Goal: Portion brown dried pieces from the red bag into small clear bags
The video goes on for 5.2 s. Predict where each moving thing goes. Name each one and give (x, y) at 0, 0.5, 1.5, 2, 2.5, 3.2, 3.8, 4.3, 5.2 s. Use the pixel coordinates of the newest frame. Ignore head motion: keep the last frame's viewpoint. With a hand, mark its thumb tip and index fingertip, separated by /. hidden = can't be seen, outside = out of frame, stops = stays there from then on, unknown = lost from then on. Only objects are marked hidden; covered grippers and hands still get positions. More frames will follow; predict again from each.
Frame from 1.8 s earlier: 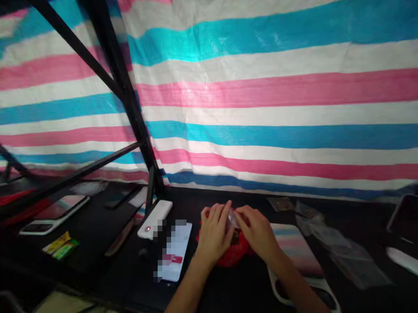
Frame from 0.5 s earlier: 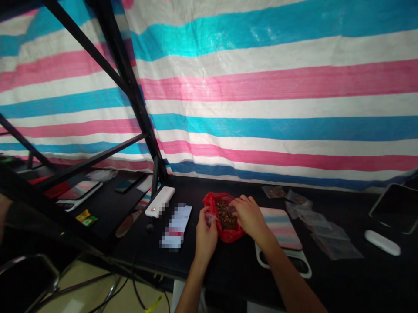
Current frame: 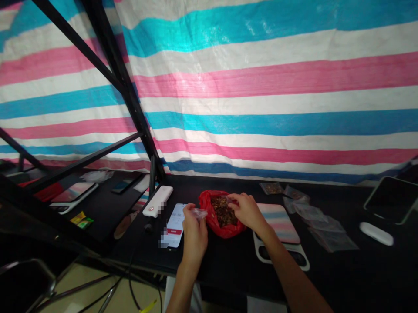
small clear zip bag: (199, 214) (206, 215) (217, 199) (222, 196) (223, 200) (227, 199) (225, 201) (223, 195) (210, 186)
small clear scoop cup: (230, 202) (223, 202) (230, 189) (233, 189) (246, 183) (231, 194) (231, 195) (231, 192) (233, 188)
left hand: (202, 213)/(195, 205) (212, 213)/(210, 212) (218, 200)/(218, 192) (226, 196)/(218, 185) (230, 191)/(221, 193) (231, 203)/(225, 193) (227, 206)/(225, 195) (229, 199)/(228, 191) (215, 184)/(215, 182)
right hand: (231, 204)/(225, 199) (227, 205)/(221, 198) (233, 194)/(228, 185) (238, 191)/(234, 185) (247, 185)/(245, 179) (233, 198)/(229, 195) (233, 196)/(230, 193) (232, 195)/(232, 189) (236, 194)/(231, 186)

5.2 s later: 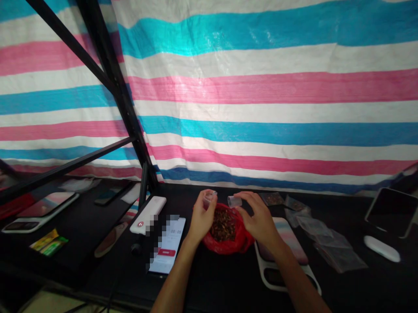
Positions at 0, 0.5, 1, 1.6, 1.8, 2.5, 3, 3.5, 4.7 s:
small clear zip bag: (208, 199) (206, 244) (213, 245) (219, 212) (219, 216) (204, 215) (200, 213) (204, 212) (202, 216)
small clear scoop cup: (234, 201) (222, 228) (223, 222) (227, 207) (223, 210) (226, 216) (224, 219) (223, 207) (224, 221)
left hand: (215, 197)/(214, 194) (215, 239)/(209, 240) (223, 244)/(219, 242) (220, 218)/(222, 208) (225, 219)/(222, 208) (209, 209)/(206, 211) (208, 207)/(206, 209) (209, 211)/(207, 207) (207, 218)/(205, 212)
right hand: (237, 208)/(231, 199) (227, 229)/(219, 226) (228, 224)/(220, 220) (233, 209)/(227, 200) (234, 212)/(221, 206) (230, 220)/(225, 214) (224, 221)/(220, 217) (228, 210)/(222, 204) (228, 221)/(223, 217)

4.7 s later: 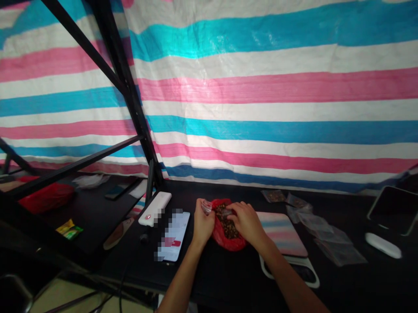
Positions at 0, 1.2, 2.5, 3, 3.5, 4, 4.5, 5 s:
small clear zip bag: (206, 208) (216, 212) (211, 210) (210, 213) (206, 208) (208, 209) (215, 211) (208, 209)
small clear scoop cup: (227, 213) (221, 207) (230, 209) (231, 214) (234, 208) (227, 208) (219, 205) (229, 214)
left hand: (211, 210)/(209, 204) (216, 211)/(219, 207) (215, 210)/(214, 209) (213, 208)/(215, 209) (209, 205)/(210, 206) (210, 204)/(211, 200) (219, 209)/(219, 204) (209, 209)/(209, 208)
right hand: (231, 213)/(226, 210) (229, 207)/(221, 205) (233, 213)/(230, 212) (237, 215)/(227, 211) (241, 213)/(231, 208) (234, 208)/(228, 204) (228, 209)/(218, 204) (233, 214)/(225, 210)

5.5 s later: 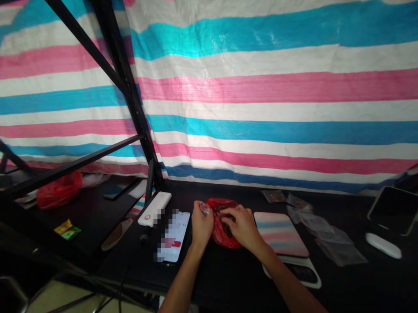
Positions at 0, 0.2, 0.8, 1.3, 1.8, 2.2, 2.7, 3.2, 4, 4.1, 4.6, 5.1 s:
small clear zip bag: (204, 210) (206, 209) (214, 211) (208, 208) (203, 207) (207, 211) (227, 216) (273, 228) (244, 245) (242, 242) (250, 246) (248, 244)
small clear scoop cup: (225, 217) (226, 212) (221, 205) (226, 210) (231, 215) stops
left hand: (207, 208)/(206, 206) (208, 208)/(207, 208) (215, 211)/(217, 210) (209, 210)/(210, 208) (207, 204)/(206, 204) (210, 205)/(207, 205) (234, 223)/(220, 197) (241, 226)/(241, 215) (241, 245)/(241, 246) (240, 244)/(240, 245) (248, 252)/(249, 257) (246, 248)/(247, 253)
right hand: (225, 216)/(220, 213) (228, 210)/(223, 205) (227, 208)/(222, 202) (222, 225)/(215, 224) (212, 276)/(211, 279) (229, 224)/(221, 219) (241, 213)/(241, 214) (287, 221)/(288, 221) (302, 263)/(300, 270) (303, 264)/(302, 271) (316, 263)/(311, 262) (326, 274)/(312, 270)

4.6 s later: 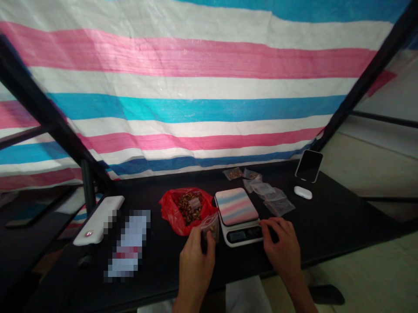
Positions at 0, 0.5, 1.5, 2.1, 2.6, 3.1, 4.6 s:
small clear zip bag: (210, 227) (208, 225) (208, 226) (244, 210) (243, 208) (243, 208) (192, 207)
left hand: (209, 233)/(210, 237) (206, 230)/(208, 234) (206, 228)/(208, 230) (200, 228)/(206, 218) (202, 231)/(210, 230) (202, 229)/(210, 234) (200, 237)/(210, 237)
right hand: (262, 222)/(260, 222) (269, 227)/(260, 228) (269, 232)/(260, 230) (237, 216)/(241, 206) (275, 208)/(271, 202) (271, 211)/(265, 208) (202, 208)/(195, 200)

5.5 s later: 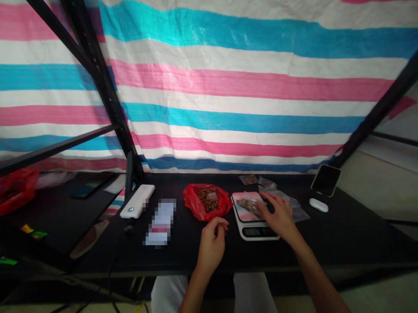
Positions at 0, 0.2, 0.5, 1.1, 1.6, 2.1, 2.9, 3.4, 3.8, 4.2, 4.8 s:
small clear zip bag: (250, 206) (253, 207) (253, 207) (253, 207) (253, 207) (253, 207) (248, 202) (233, 195) (254, 208) stops
left hand: (222, 225)/(230, 227) (223, 225)/(230, 227) (223, 223)/(230, 227) (223, 224)/(229, 226) (223, 224)/(230, 227) (223, 224)/(230, 226) (223, 223)/(229, 227) (222, 224)/(229, 226) (222, 222)/(230, 222) (226, 209)/(228, 211) (204, 199)/(206, 195)
right hand: (260, 202)/(260, 195) (276, 200)/(273, 198) (282, 204)/(278, 204) (278, 204)/(273, 204) (269, 205)/(266, 200) (263, 203)/(264, 192) (250, 202)/(250, 194) (235, 196)/(233, 189) (271, 204)/(268, 197) (300, 218)/(297, 217) (291, 213)/(286, 211)

